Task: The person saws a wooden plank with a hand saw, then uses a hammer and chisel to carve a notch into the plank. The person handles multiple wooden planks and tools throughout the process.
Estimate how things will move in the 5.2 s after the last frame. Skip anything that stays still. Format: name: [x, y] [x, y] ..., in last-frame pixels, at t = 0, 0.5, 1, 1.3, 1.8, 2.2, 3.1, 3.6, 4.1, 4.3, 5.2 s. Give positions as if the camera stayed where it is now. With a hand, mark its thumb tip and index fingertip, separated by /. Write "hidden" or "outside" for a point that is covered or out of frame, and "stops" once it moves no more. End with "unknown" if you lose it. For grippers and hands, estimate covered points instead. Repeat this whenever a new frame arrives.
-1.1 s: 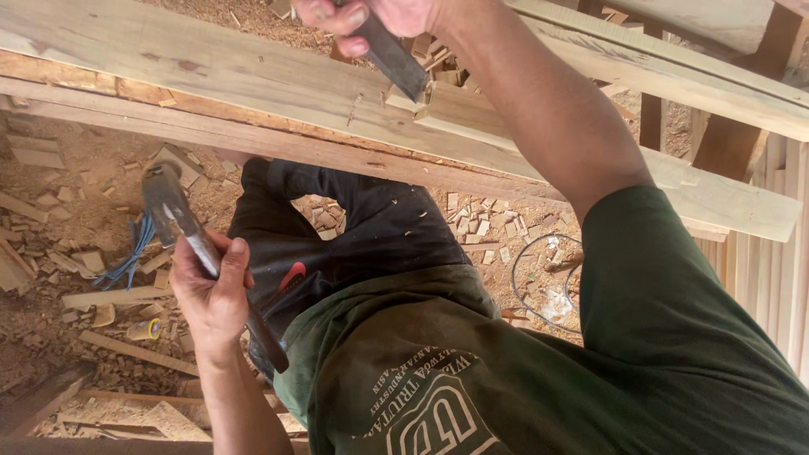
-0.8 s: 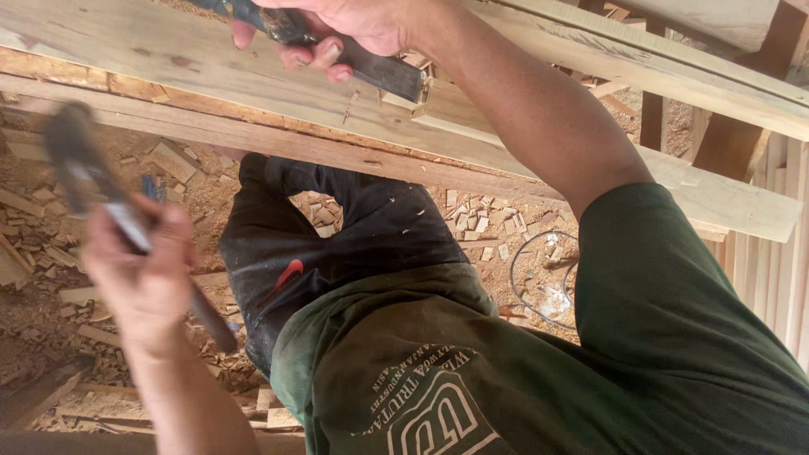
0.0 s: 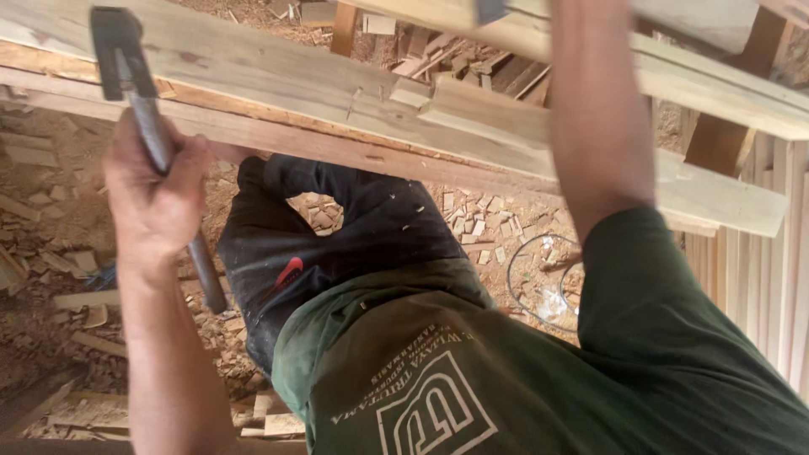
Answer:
claw hammer: [152, 139] [293, 130] [317, 153] [306, 166] [239, 211] [100, 213] [139, 78] [167, 110] [149, 142] [173, 150] [434, 70]
chisel with taped handle: [490, 10] [576, 138] [543, 148] [499, 48] [379, 20] [364, 24] [341, 39] [318, 50] [435, 35] [457, 56] [496, 34]
short wooden plank with tenon ends: [525, 124] [531, 133] [519, 126] [482, 108] stops
left hand: [194, 133]/[178, 150] [324, 124]/[305, 133] [346, 152]/[327, 157] [334, 164]/[316, 165] [269, 198]/[260, 208] [124, 97]/[114, 112] [166, 76]/[151, 85] [186, 107]/[173, 113] [177, 139]/[161, 147] [204, 148]/[184, 156] [386, 95]/[401, 37]
right hand: outside/[399, 5] [528, 152]/[549, 125] [500, 158]/[504, 115] [497, 76]/[491, 59] outside/[354, 7] outside/[338, 42] [316, 8]/[335, 44] [321, 40]/[295, 45] outside/[460, 30] [450, 23]/[464, 44] [464, 30]/[466, 42]

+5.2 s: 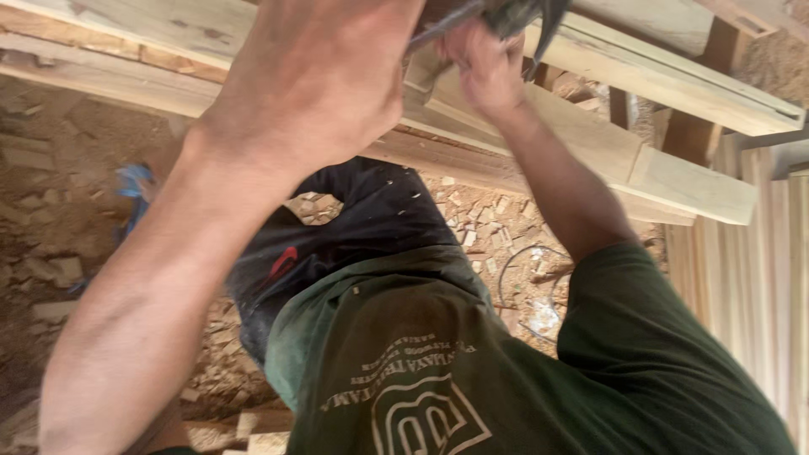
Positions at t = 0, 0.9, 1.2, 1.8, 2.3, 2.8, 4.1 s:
claw hammer: [442, 23] [405, 104] [324, 166] [275, 179] [260, 183] [213, 199] [265, 215]
chisel with taped handle: [487, 32] [474, 74] [383, 139] [328, 138] [309, 140] [255, 151] [302, 166]
short wooden plank with tenon ends: [556, 126] [556, 126] [527, 118] [517, 105] [478, 98] [444, 113] [504, 124]
left hand: [398, 50]/outside [414, 129]/[404, 100] [354, 171]/[343, 164] [312, 178]/[292, 186] [294, 180]/[279, 189] [253, 193]/[241, 197] [302, 209]/[288, 215]
right hand: [458, 28]/[459, 39] [446, 91]/[416, 60] [473, 161]/[511, 76] [495, 105]/[515, 71] [444, 112]/[477, 60] [415, 143]/[441, 83] [403, 173]/[414, 101]

